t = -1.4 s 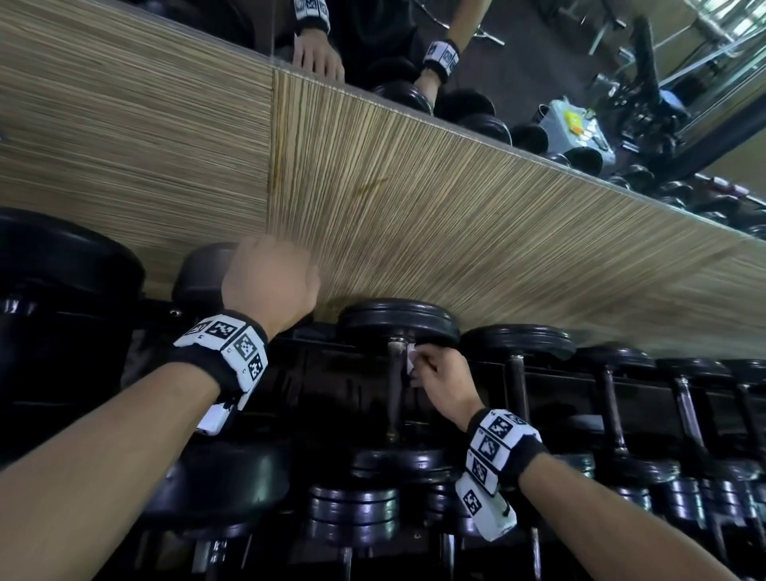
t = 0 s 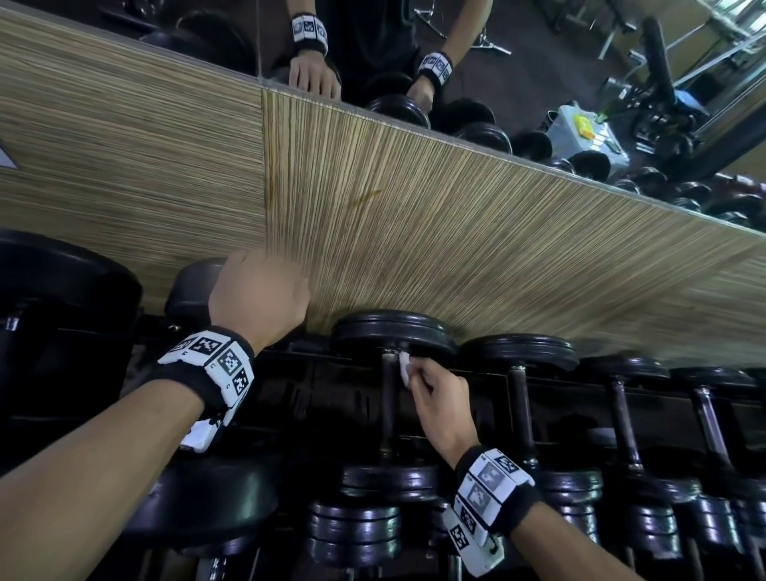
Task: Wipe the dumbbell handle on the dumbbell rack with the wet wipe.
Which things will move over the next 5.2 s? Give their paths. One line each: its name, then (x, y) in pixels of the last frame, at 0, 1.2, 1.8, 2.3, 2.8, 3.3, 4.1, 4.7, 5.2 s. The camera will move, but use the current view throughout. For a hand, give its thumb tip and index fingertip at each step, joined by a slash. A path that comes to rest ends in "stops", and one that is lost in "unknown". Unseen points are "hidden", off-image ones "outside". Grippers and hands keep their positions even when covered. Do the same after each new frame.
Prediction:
white wet wipe: (405, 367) (377, 370) (371, 370) (394, 361) (375, 369) (410, 398) (408, 378) (405, 370) (407, 388)
left hand: (303, 281)/(282, 286) (372, 366)/(383, 375) (372, 368)/(378, 377) (393, 373)/(405, 370) (376, 364)/(393, 373) (410, 394)/(421, 396) (291, 271)/(274, 281) stops
right hand: (413, 372)/(404, 373) (429, 411)/(417, 416) (430, 413)/(416, 418) (431, 413)/(416, 417) (431, 414)/(417, 418) (421, 406)/(433, 374) (407, 378)/(401, 388) (403, 371)/(389, 370) (409, 390)/(396, 384)

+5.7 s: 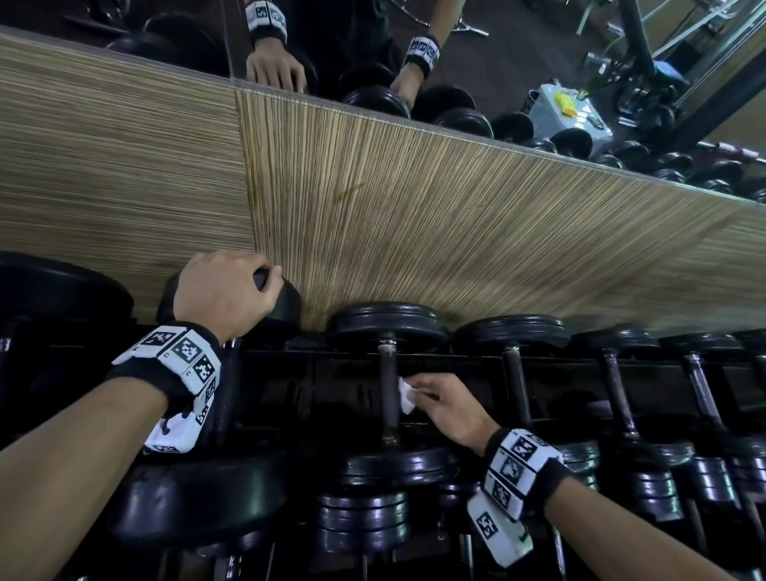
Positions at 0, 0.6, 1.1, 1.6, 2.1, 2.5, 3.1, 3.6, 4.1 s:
white wet wipe: (407, 394) (404, 403) (407, 423) (404, 362) (404, 368) (387, 410) (382, 394) (381, 361) (404, 415)
left hand: (279, 272)/(263, 284) (278, 271)/(262, 282) (277, 272)/(261, 280) (277, 271)/(261, 280) (277, 269)/(261, 280) (275, 271)/(260, 280) (278, 270)/(262, 282) (278, 272)/(263, 283) (348, 369)/(346, 336)
right hand: (406, 393)/(394, 392) (403, 401)/(397, 408) (407, 422)/(397, 421) (405, 368)/(400, 356) (409, 368)/(407, 369) (388, 408)/(389, 412) (384, 396)/(380, 398) (380, 365)/(373, 359) (411, 414)/(403, 414)

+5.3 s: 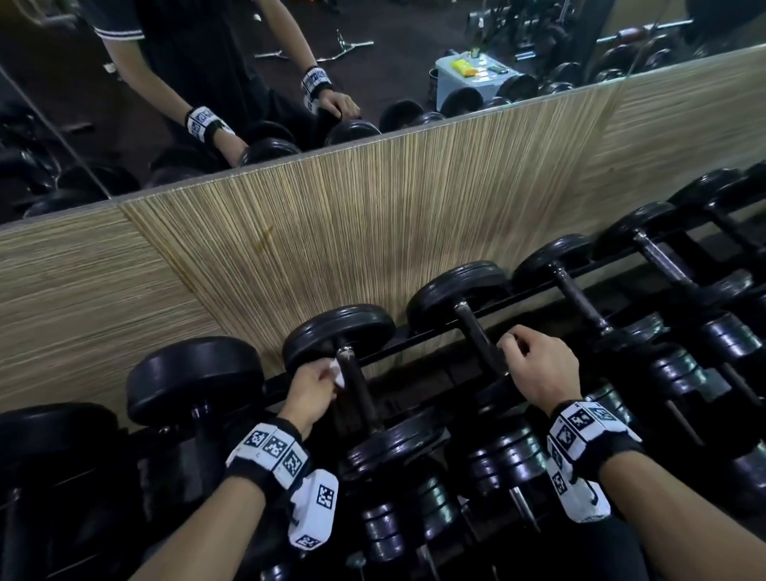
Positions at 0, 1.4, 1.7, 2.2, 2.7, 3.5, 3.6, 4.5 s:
white wet wipe: (336, 373) (341, 386) (341, 385) (352, 413) (356, 421) (355, 420) (359, 427) (241, 488)
left hand: (333, 371)/(347, 381) (335, 387)/(347, 382) (341, 388)/(357, 392) (345, 415)/(362, 419) (355, 424)/(365, 431) (352, 419)/(364, 432) (358, 428)/(363, 445) (166, 507)/(159, 505)
right hand: (509, 338)/(507, 354) (513, 336)/(507, 351) (512, 336)/(508, 352) (514, 337)/(507, 353) (513, 337)/(509, 353) (515, 336)/(508, 352) (514, 337)/(508, 354) (242, 481)/(242, 481)

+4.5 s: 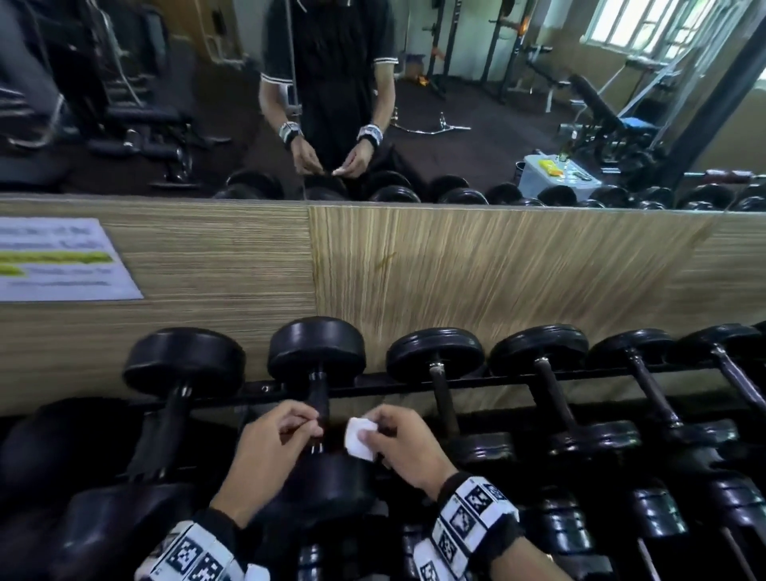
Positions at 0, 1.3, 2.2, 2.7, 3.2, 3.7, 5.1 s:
white wet wipe: (360, 437) (342, 440) (316, 442) (342, 441) (323, 434) (318, 445) (316, 437)
left hand: (310, 428)/(313, 421) (171, 429)/(171, 444) stops
right hand: (362, 433)/(363, 431) (340, 444)/(341, 447) (316, 440)/(318, 444) (338, 444)/(339, 452) (323, 438)/(325, 439) (320, 445)/(319, 445) (316, 438)/(315, 438)

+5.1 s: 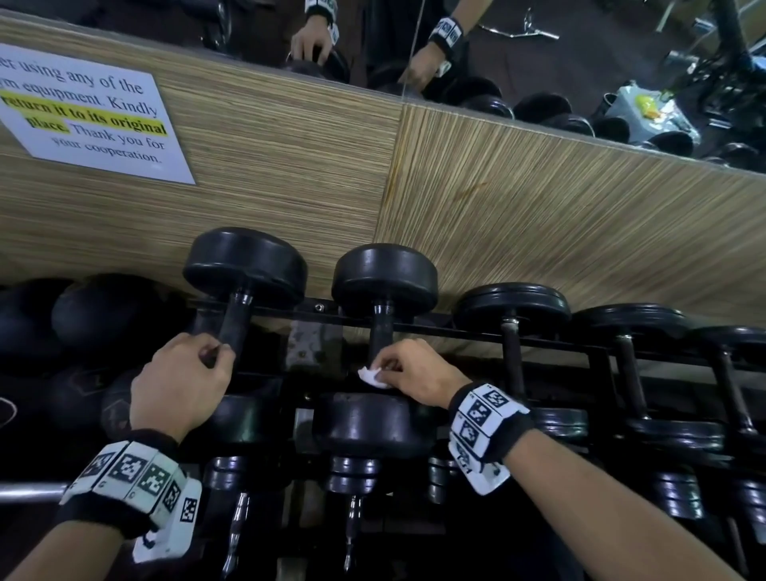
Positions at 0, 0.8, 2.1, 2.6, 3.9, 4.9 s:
white wet wipe: (373, 376) (365, 351) (364, 376) (362, 375) (414, 344) (373, 307)
left hand: (225, 347)/(226, 358) (359, 358)/(349, 356) (355, 375)/(355, 394) (359, 380)/(368, 390) (252, 356)/(246, 357) (256, 353)/(247, 367)
right hand: (374, 377)/(371, 376) (439, 378)/(436, 372) (510, 368)/(509, 375) (514, 370)/(515, 380) (420, 353)/(421, 346) (377, 315)/(368, 313)

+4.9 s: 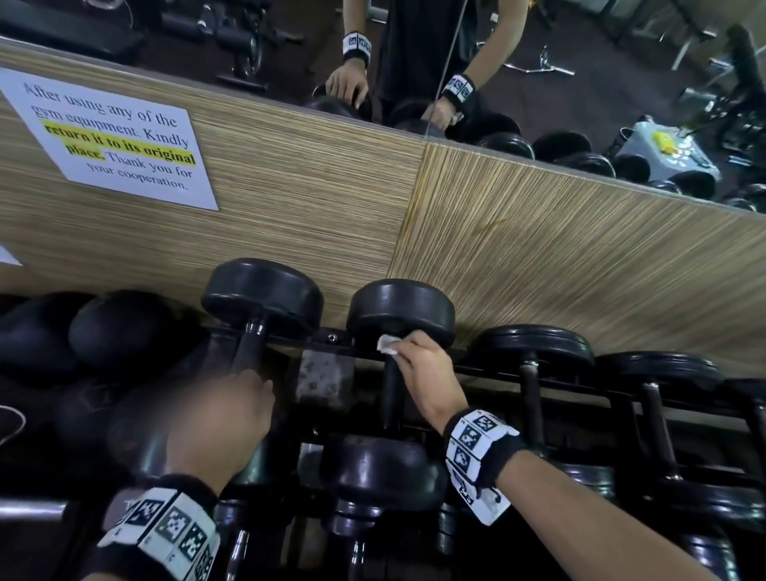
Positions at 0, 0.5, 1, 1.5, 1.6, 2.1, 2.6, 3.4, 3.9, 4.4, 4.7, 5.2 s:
white wet wipe: (388, 344) (401, 350) (417, 358) (414, 350) (406, 342) (393, 347) (418, 358) (400, 343) (394, 357) (386, 366) (375, 357) (390, 342)
left hand: (268, 388)/(258, 402) (265, 386)/(256, 405) (262, 390)/(251, 409) (263, 401)/(251, 413) (262, 397)/(251, 412) (263, 395)/(250, 415) (263, 395)/(250, 415) (261, 397)/(251, 415) (264, 393)/(263, 396) (376, 362)/(372, 369) (376, 355)/(379, 363) (390, 344)/(393, 349)
right hand: (392, 352)/(382, 349) (407, 350)/(408, 359) (413, 368)/(406, 374) (412, 351)/(413, 368) (405, 346)/(404, 356) (396, 350)/(388, 346) (416, 369)/(405, 373) (401, 351)/(392, 346) (392, 352)/(392, 359) (416, 386)/(410, 383) (430, 385)/(412, 395) (425, 390)/(409, 402)

